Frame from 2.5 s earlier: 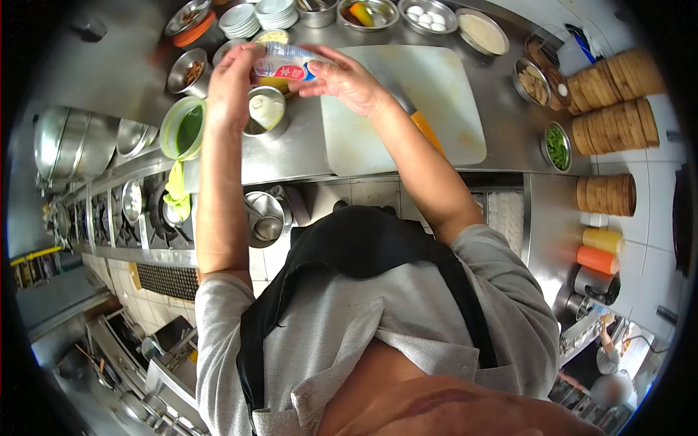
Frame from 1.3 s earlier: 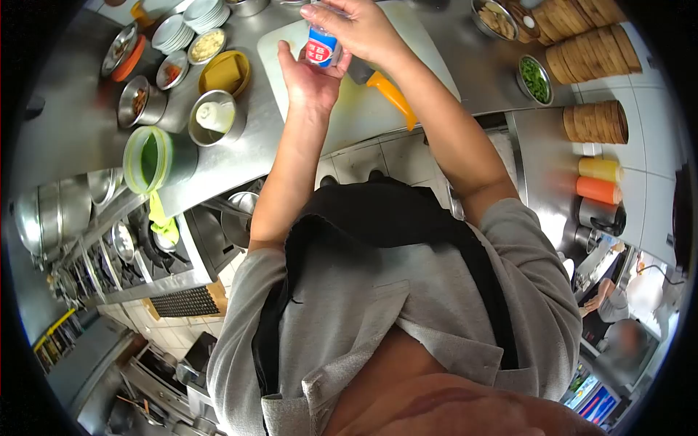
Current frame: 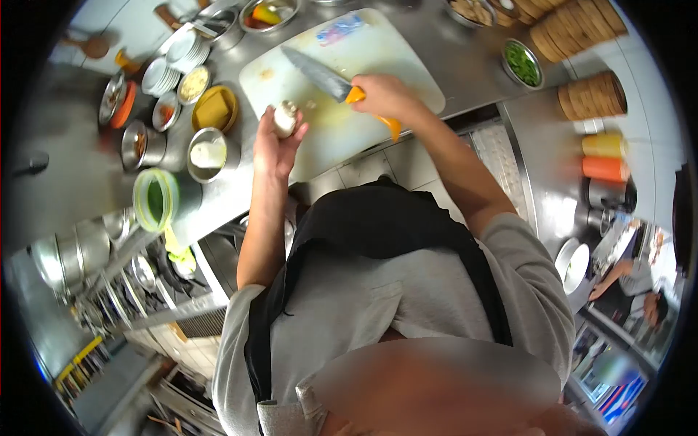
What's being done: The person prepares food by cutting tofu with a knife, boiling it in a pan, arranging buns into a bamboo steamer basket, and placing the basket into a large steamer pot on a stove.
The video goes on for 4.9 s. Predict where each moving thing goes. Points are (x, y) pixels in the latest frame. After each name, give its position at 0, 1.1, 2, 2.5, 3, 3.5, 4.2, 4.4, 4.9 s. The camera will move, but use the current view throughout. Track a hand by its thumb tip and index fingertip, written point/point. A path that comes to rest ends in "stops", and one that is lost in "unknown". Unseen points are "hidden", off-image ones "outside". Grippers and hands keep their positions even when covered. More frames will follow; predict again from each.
white tofu block: (285, 118) (540, 226) (586, 260) (586, 259) (586, 260) (586, 266) (587, 272) (585, 271) (590, 266)
orange-handled knife: (338, 87) (529, 294) (567, 294) (568, 288) (570, 296) (581, 314) (581, 321) (584, 325) (566, 306)
left hand: (268, 108)/(284, 105) (549, 215)/(549, 225) (596, 252)/(590, 260) (595, 251)/(590, 259) (596, 253)/(590, 262) (597, 256)/(588, 266) (598, 265)/(589, 271) (596, 265)/(588, 271) (598, 257)/(595, 266)
right hand: (353, 108)/(360, 90) (520, 324)/(518, 325) (568, 315)/(571, 314) (569, 309)/(570, 308) (576, 319)/(575, 318) (593, 328)/(597, 320) (592, 332)/(596, 325) (598, 336)/(601, 331) (573, 324)/(572, 325)

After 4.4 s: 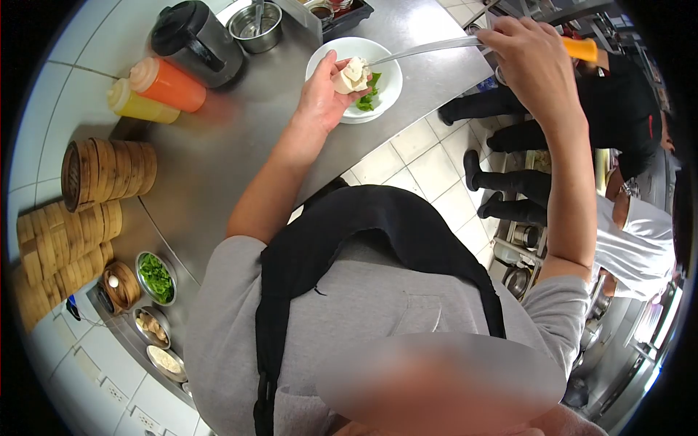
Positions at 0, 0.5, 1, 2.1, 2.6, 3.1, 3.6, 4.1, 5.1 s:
white tofu block: (351, 76) (340, 63) (345, 62) hidden hidden hidden hidden hidden hidden
orange-handled knife: (464, 43) (427, 92) (419, 104) (459, 94) (394, 249) (353, 279) (371, 330) (371, 308) (393, 361)
lime green cloth: hidden hidden hidden hidden (393, 413) (393, 413) (388, 418) (414, 416) (374, 392)
left hand: (332, 53)/(351, 62) (317, 46)/(337, 47) (317, 45)/(346, 46) (410, 111)/(408, 87) (346, 291)/(339, 290) (386, 368)/(382, 368) (385, 411)/(387, 420) (415, 424)/(413, 421) (371, 403)/(372, 401)
right hand: (501, 43)/(487, 31) (464, 117)/(465, 106) (450, 125)/(450, 114) (494, 102)/(485, 100) (417, 266)/(409, 267) (372, 281)/(363, 278) (388, 337)/(383, 335) (381, 314)/(378, 311) (426, 365)/(420, 364)

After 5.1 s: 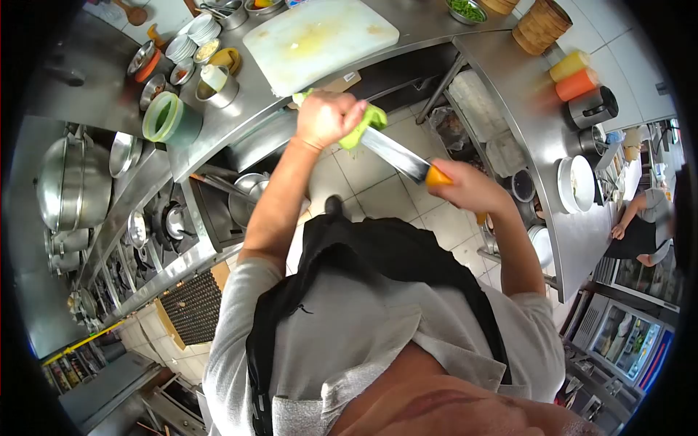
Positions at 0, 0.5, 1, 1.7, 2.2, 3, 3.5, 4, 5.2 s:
red and blue plastic tofu package: (294, 2) (294, 2) (294, 2) (294, 2) (294, 2) (293, 4) (244, 111) (254, 327) (186, 342)
orange-handled knife: (404, 160) (458, 170) (451, 121) (377, 35) (370, 12) (346, 17) stops
lime green cloth: (360, 122) (285, 39) (335, 29) (419, 56) (302, 20) (297, 33) stops
left hand: (363, 106)/(347, 113) (294, 37)/(284, 27) (329, 12)/(321, 18) (416, 51)/(406, 44) (308, 32)/(294, 22) (360, 223)/(353, 230) (298, 240)/(284, 244) (262, 338)/(258, 339) (184, 350)/(185, 349)
right hand: (432, 192)/(435, 183) (459, 196)/(466, 195) (453, 145)/(459, 146) (423, 83)/(426, 74) (395, 23)/(391, 12) outside (245, 114)/(238, 113) (252, 326)/(245, 329) (210, 184)/(214, 181)

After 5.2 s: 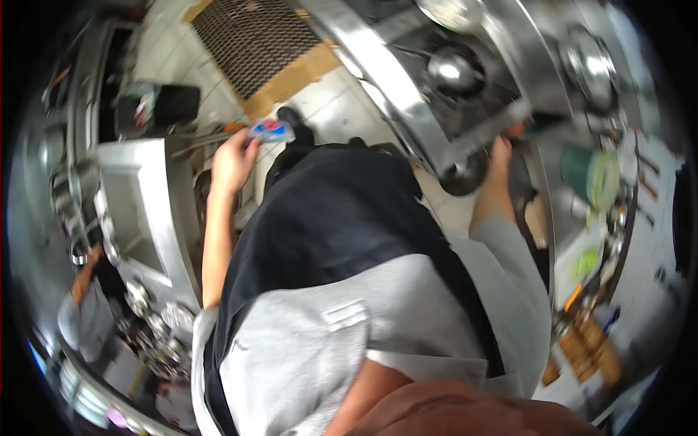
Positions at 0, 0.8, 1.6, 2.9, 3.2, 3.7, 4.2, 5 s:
red and blue plastic tofu package: (269, 132) (113, 101) hidden hidden hidden hidden hidden hidden
steel ladle with wooden handle: (480, 156) hidden outside outside stops
shallow steel bowl: hidden hidden (112, 252) (112, 252) (110, 256) (116, 270) stops
left hand: (258, 142)/(255, 137) (117, 103)/(113, 109) (131, 126)/(130, 120) (112, 241)/(109, 248) (121, 247)/(120, 248) (119, 239)/(123, 224) (117, 227)/(121, 217) (131, 215)/(130, 219)
right hand: (495, 131)/(494, 131) (524, 102)/(547, 114) outside (110, 231)/(107, 233) (110, 234)/(108, 233) (119, 232)/(130, 227) (111, 232)/(120, 227) (130, 250)/(133, 242)

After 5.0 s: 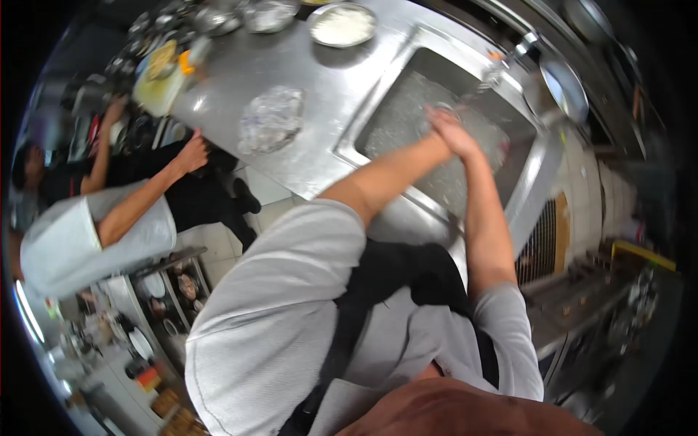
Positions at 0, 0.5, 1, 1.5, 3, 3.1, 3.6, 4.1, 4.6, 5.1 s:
steel ladle with wooden handle: (487, 398) (487, 398) (487, 398) (487, 398) (487, 398) (487, 398) (487, 398) (495, 400) (495, 396) (517, 393)
green vegetable scrap: (563, 138) (563, 138) (563, 138) hidden (562, 197) (557, 177) (540, 123) (531, 101) stops
left hand: (464, 145)/(459, 122) (459, 151)/(465, 121) (460, 111)/(467, 129) (484, 134)/(483, 137) (565, 210)/(564, 203) (546, 275)/(567, 257) (523, 282)/(526, 269) (530, 241)/(528, 234) (586, 267)/(588, 266) (619, 317)/(616, 309)
right hand: (428, 116)/(429, 108) (443, 112)/(432, 112) (458, 98)/(445, 116) (456, 141)/(462, 134) (442, 396)/(441, 392) (443, 396)/(442, 392) (465, 395)/(462, 392) (489, 385)/(479, 387) (491, 382)/(483, 383) (519, 376)/(518, 373)

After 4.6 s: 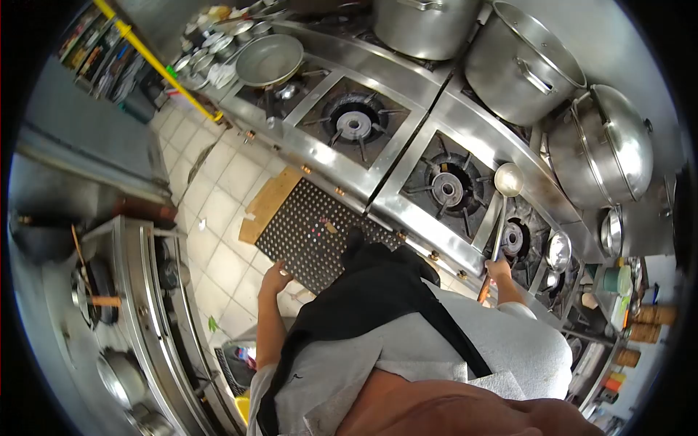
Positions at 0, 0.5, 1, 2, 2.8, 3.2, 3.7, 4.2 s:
steel ladle with wooden handle: (499, 229) (490, 235) (432, 293) outside outside outside outside outside
gray frying pan with black handle: (268, 60) (268, 60) (270, 61) (483, 324) outside outside outside outside
left hand: (291, 278)/(283, 260) (264, 117)/(262, 124) (279, 88)/(275, 91) (392, 307)/(395, 301) (411, 410)/(415, 408) (430, 424)/(433, 423) outside outside
right hand: (488, 264)/(492, 267) (469, 261)/(467, 270) (393, 300)/(384, 303) outside outside outside outside outside

